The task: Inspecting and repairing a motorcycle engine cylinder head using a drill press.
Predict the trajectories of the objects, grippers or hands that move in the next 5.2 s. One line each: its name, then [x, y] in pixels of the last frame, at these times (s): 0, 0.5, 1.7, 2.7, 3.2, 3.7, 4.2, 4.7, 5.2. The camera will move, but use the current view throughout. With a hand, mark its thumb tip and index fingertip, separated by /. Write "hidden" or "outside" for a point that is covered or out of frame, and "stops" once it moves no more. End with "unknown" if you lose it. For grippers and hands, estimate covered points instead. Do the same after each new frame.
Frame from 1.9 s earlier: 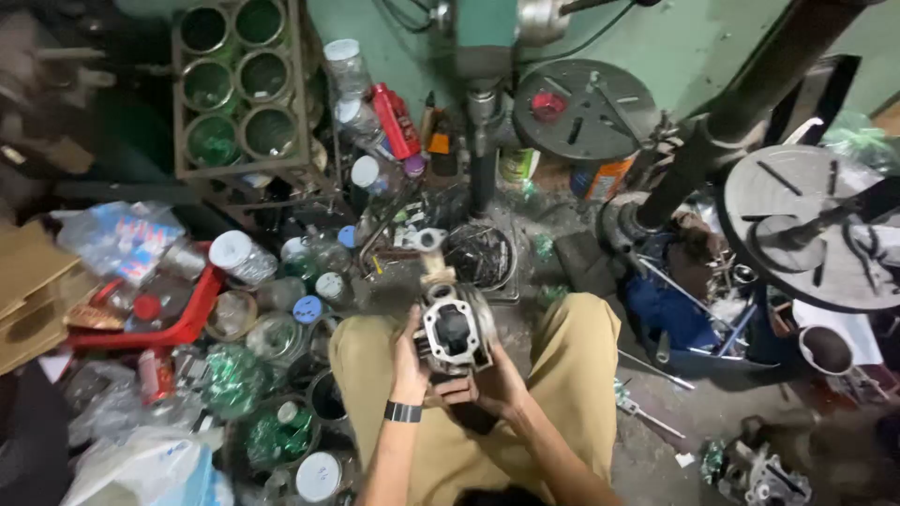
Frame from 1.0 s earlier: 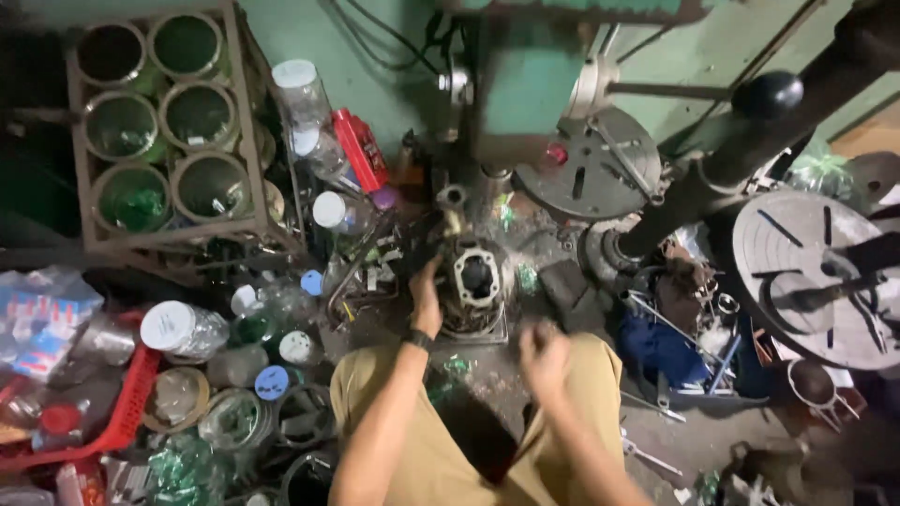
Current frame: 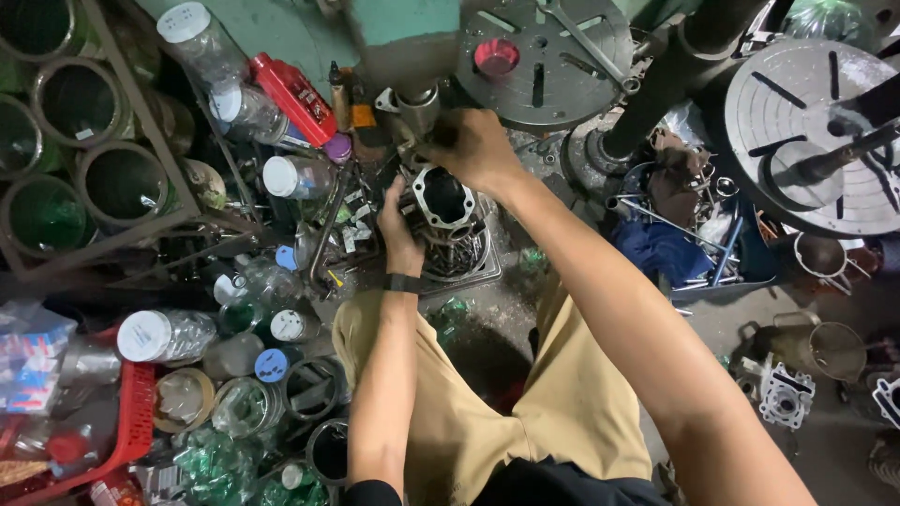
motorcycle cylinder head: [442, 198] [446, 197] [444, 199] [450, 203] [446, 205] [448, 212] [447, 204] [421, 198] [411, 225]
large silver combination wrench: [588, 45] [588, 45] [588, 45] [588, 45] [588, 45] [588, 45] [588, 45] [604, 68] [474, 243]
left hand: [395, 180]/[408, 179] [400, 181]/[413, 175] [399, 183]/[410, 179] [406, 188]/[422, 182] [402, 188]/[418, 179] [400, 195]/[412, 188] [401, 190]/[413, 186] [372, 189]/[387, 185] [364, 217]/[384, 223]
right hand: [426, 152]/[434, 130] [426, 146]/[431, 129] [437, 148]/[438, 126] [441, 158]/[439, 138] [440, 160]/[438, 139] [432, 166]/[446, 140] [513, 104]/[504, 87] [593, 99]/[590, 116] [510, 270]/[503, 279]

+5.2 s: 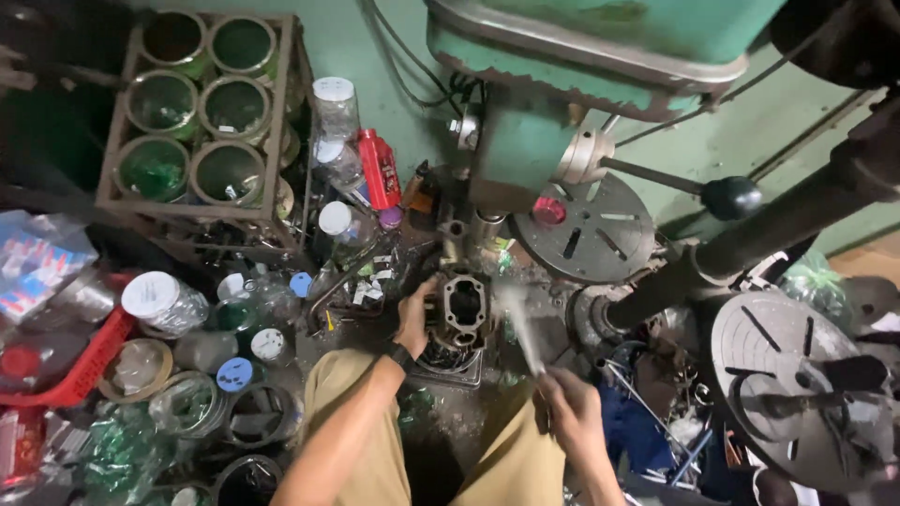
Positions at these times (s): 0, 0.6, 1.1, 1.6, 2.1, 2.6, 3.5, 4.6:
motorcycle cylinder head: [463, 302] [450, 296] [458, 305] [464, 303] [470, 306] [471, 303] [468, 311] [481, 301]
large silver combination wrench: [527, 342] [379, 258] [388, 358] [503, 271] [525, 278] [567, 312] [558, 307] [323, 234]
left hand: [430, 279]/[440, 291] [379, 284]/[409, 270] [424, 281]/[434, 280] [437, 272]/[450, 271] [441, 273]/[453, 269] [443, 269]/[459, 265] [441, 279]/[456, 275] [395, 267]/[436, 254]
right hand: [545, 377]/[533, 382] [411, 259]/[405, 260] [431, 386]/[415, 355] [488, 273]/[488, 249] [487, 272]/[492, 255] [482, 266]/[499, 258] [487, 269]/[498, 265] [390, 244]/[381, 244]

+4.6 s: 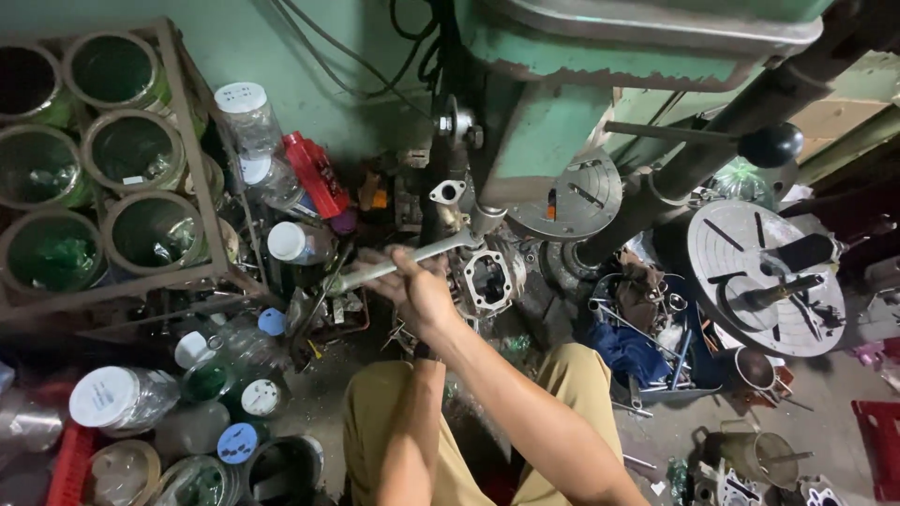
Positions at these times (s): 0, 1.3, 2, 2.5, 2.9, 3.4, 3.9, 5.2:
large silver combination wrench: [401, 263] [525, 220] [582, 286] [519, 303] [542, 289] [544, 220] [549, 237] [618, 283]
left hand: [392, 271]/[426, 247] [443, 269]/[449, 269] [446, 263]/[456, 268] [445, 267]/[451, 268] [442, 265]/[449, 266] [459, 271]/[463, 283] [440, 257]/[409, 250] [414, 265]/[433, 265]
right hand: [401, 250]/[390, 253] [544, 177]/[537, 190] [620, 311]/[595, 311] [531, 309]/[512, 313] [542, 271]/[526, 287] [554, 206]/[555, 227] [557, 219]/[547, 223] [605, 267]/[600, 267]

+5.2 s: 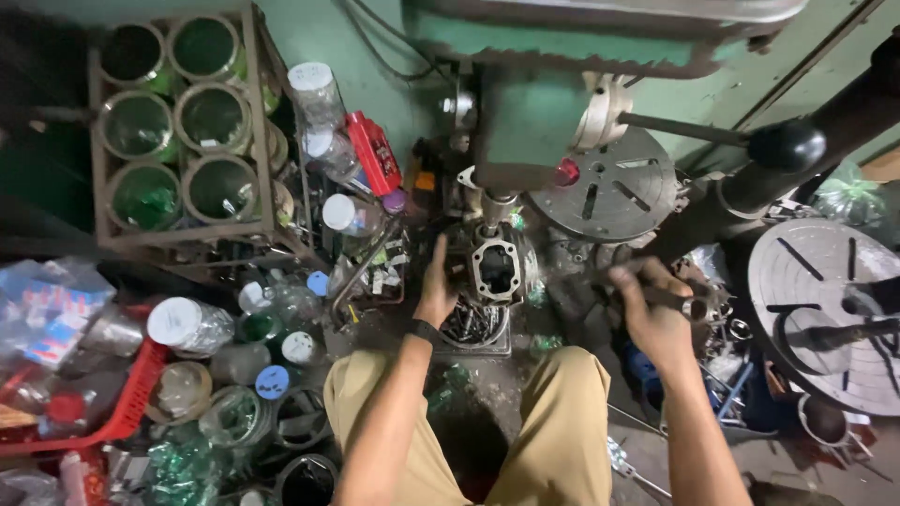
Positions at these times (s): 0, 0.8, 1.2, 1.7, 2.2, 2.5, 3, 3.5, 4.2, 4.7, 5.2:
motorcycle cylinder head: [492, 268] [522, 257] [532, 260] [515, 264] [518, 306] [516, 302] [505, 300] [513, 285] [530, 292] [541, 297] [548, 301]
large silver combination wrench: [640, 290] [544, 299] [517, 301] [571, 286] [592, 248] [585, 226] [616, 218] [655, 208] [643, 232] stops
left hand: [440, 241]/[461, 244] [484, 255]/[492, 253] [489, 257]/[494, 270] [478, 257]/[484, 257] [476, 291]/[479, 295] [479, 285]/[483, 301] [465, 279]/[469, 275] [439, 264]/[432, 256] [502, 145]/[480, 148] [463, 142]/[459, 133] [554, 208]/[561, 181]
right hand: [627, 269]/[624, 269] [549, 327]/[530, 325] [489, 320]/[489, 317] [563, 289]/[544, 295] [612, 236]/[585, 244] [600, 205]/[590, 204] [646, 280]/[646, 253] [638, 249]/[643, 200] [539, 284]/[528, 236] [550, 288]/[532, 245] [556, 292]/[539, 251]

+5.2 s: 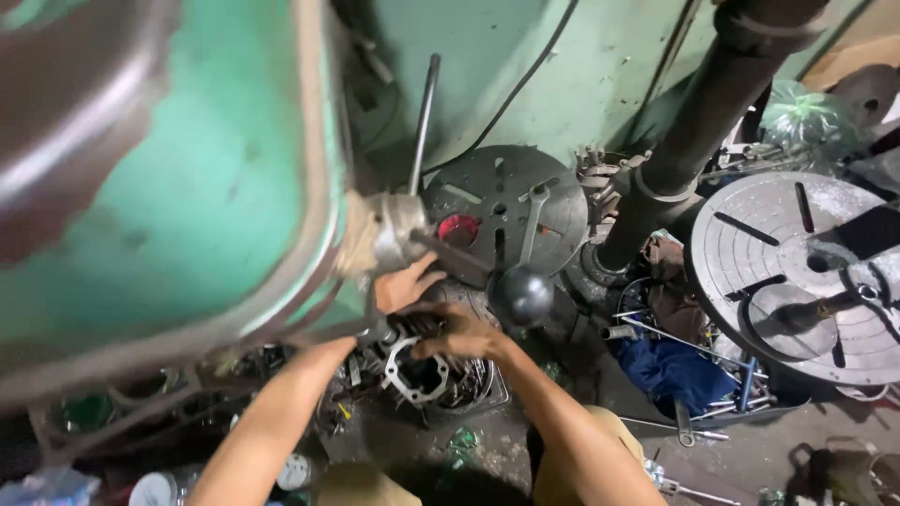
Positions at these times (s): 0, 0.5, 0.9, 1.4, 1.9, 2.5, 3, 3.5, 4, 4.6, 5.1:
motorcycle cylinder head: [418, 367] [413, 365] [413, 370] [418, 371] [403, 371] [396, 363] [390, 365] stops
left hand: [405, 260]/[403, 230] [460, 261]/[468, 240] [453, 256]/[463, 243] [453, 256]/[452, 246] [362, 292]/[355, 275] [344, 338]/[356, 325] [335, 340]/[362, 326] [339, 340]/[370, 331] [340, 338]/[368, 326] [337, 337]/[367, 330] [338, 339]/[360, 330]
right hand: [412, 362]/[397, 316] [407, 357]/[400, 304] [405, 362]/[403, 312] [415, 362]/[404, 316] [394, 371]/[381, 318] [388, 363]/[381, 313] [383, 359]/[378, 312] [379, 358]/[375, 308] [376, 354]/[376, 306] [371, 360]/[366, 314] [376, 365]/[365, 316]

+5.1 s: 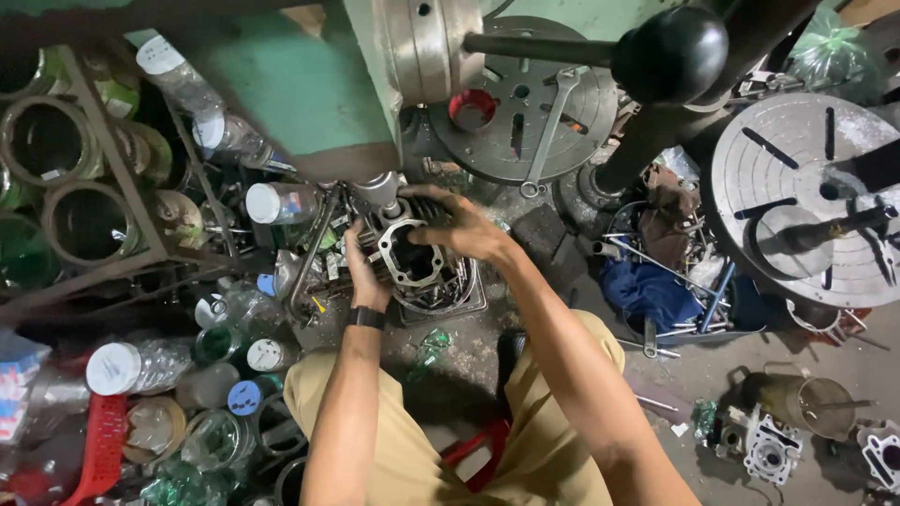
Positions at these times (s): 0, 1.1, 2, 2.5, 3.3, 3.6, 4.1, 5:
motorcycle cylinder head: [409, 252] [410, 249] [410, 252] [414, 255] [413, 251] [412, 254] [413, 255] [419, 198]
left hand: [355, 223]/[377, 218] [355, 219]/[379, 220] [351, 228]/[378, 223] [357, 230]/[383, 230] [357, 228]/[392, 226] [357, 228]/[390, 225] [330, 263]/[333, 260] [488, 133]/[491, 119]
right hand: [411, 242]/[401, 191] [410, 233]/[406, 193] [409, 237]/[402, 195] [411, 240]/[406, 204] [411, 240]/[406, 200] [408, 240]/[407, 197] [415, 240]/[410, 198] [424, 214]/[417, 199]

